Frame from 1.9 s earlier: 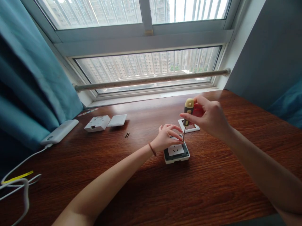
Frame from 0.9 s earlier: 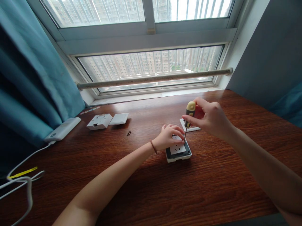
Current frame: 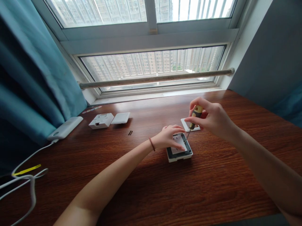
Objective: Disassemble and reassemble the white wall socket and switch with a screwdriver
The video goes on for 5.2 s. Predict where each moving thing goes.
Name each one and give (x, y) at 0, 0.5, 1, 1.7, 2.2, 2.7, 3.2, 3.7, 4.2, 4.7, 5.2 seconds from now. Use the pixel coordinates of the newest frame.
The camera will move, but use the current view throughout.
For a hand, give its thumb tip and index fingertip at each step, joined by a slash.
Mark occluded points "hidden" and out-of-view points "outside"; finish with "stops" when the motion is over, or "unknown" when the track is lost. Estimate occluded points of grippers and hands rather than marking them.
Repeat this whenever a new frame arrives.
right hand: (187, 119)/(191, 112) (192, 120)/(195, 113) (186, 118)/(191, 113) (187, 119)/(194, 116) (192, 122)/(195, 113) (185, 123)/(186, 113) (189, 119)/(190, 114) (196, 117)/(191, 110) (190, 117)/(185, 108) (191, 116)/(192, 113) (198, 117)/(190, 106)

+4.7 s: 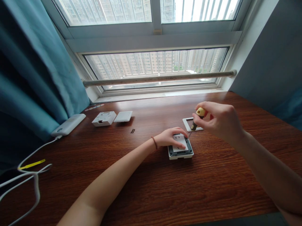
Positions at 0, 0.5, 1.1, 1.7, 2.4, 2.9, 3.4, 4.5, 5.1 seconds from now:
right hand: (194, 115)/(196, 113) (202, 117)/(193, 106) (194, 117)/(188, 108) (192, 114)/(189, 106) (194, 115)/(192, 109) (197, 121)/(195, 116) (195, 121)/(190, 109) (193, 113)/(195, 116) (192, 113)/(195, 117)

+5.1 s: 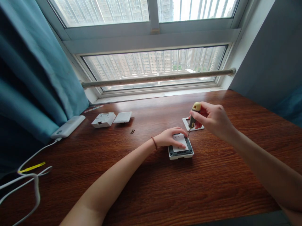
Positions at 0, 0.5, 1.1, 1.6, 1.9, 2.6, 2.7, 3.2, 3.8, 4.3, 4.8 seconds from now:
yellow and gray screwdriver: (193, 119) (192, 119) (195, 123) (193, 122) (196, 118) (198, 120) stops
right hand: (191, 113)/(194, 117) (190, 113)/(193, 117) (190, 120)/(194, 114) (196, 121)/(186, 109) (195, 113)/(199, 113) (201, 115)/(193, 107) (200, 115)/(196, 111) (194, 113)/(199, 115) (197, 115)/(195, 111) (201, 119)/(190, 102) (193, 113)/(195, 109)

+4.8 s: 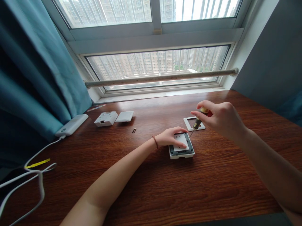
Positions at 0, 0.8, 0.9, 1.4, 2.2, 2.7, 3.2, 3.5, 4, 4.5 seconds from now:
left hand: (186, 148)/(189, 133) (186, 148)/(188, 133) (186, 148)/(188, 133) (186, 148)/(188, 132) (186, 148)/(188, 133) (186, 148)/(188, 133) (186, 148)/(188, 133) (186, 148)/(188, 133) (186, 148)/(188, 133) (183, 138)/(189, 131)
right hand: (194, 113)/(196, 109) (193, 118)/(191, 112) (190, 119)/(186, 108) (192, 111)/(190, 108) (191, 119)/(194, 121) (198, 124)/(192, 117) (194, 117)/(191, 117) (201, 126)/(193, 121) (195, 118)/(191, 110) (199, 121)/(196, 116)

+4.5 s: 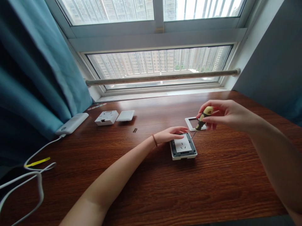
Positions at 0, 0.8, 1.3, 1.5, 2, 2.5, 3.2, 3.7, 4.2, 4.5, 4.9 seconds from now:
yellow and gray screwdriver: (201, 122) (223, 129) (213, 150) (214, 152) (214, 152) (226, 124) (221, 127) (220, 127) (220, 129) (219, 132) (218, 136)
white square cover frame: (196, 124) (196, 124) (196, 124) (196, 124) (196, 124) (196, 124) (196, 124) (196, 124) (197, 124) (196, 123) (184, 139)
left hand: (186, 138)/(191, 131) (181, 137)/(181, 126) (179, 157)/(179, 135) (178, 157)/(179, 134) (178, 158)/(179, 134) (179, 162)/(176, 134) (179, 160)/(177, 136) (180, 160)/(178, 135) (180, 160)/(178, 136) (180, 161)/(177, 135) (178, 150)/(171, 128)
right hand: (203, 121)/(200, 116) (214, 106)/(215, 116) (200, 129)/(200, 137) (200, 130)/(200, 138) (200, 129)/(199, 138) (217, 123)/(216, 119) (213, 124)/(214, 119) (213, 124)/(216, 119) (202, 129)/(199, 127) (202, 127)/(199, 128) (195, 143)/(190, 141)

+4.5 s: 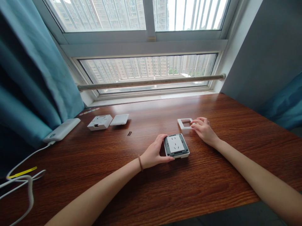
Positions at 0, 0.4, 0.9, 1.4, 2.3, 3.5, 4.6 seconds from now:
white square cover frame: (186, 124) (174, 138) (173, 141) (174, 141) (175, 144) stops
left hand: (173, 161)/(170, 136) (170, 150)/(164, 130) (172, 154)/(166, 132) (172, 156)/(166, 132) (173, 160)/(167, 135) stops
right hand: (193, 128)/(191, 129) (186, 142)/(182, 141) (184, 149)/(179, 148) (185, 151)/(180, 150) (184, 157)/(178, 132) stops

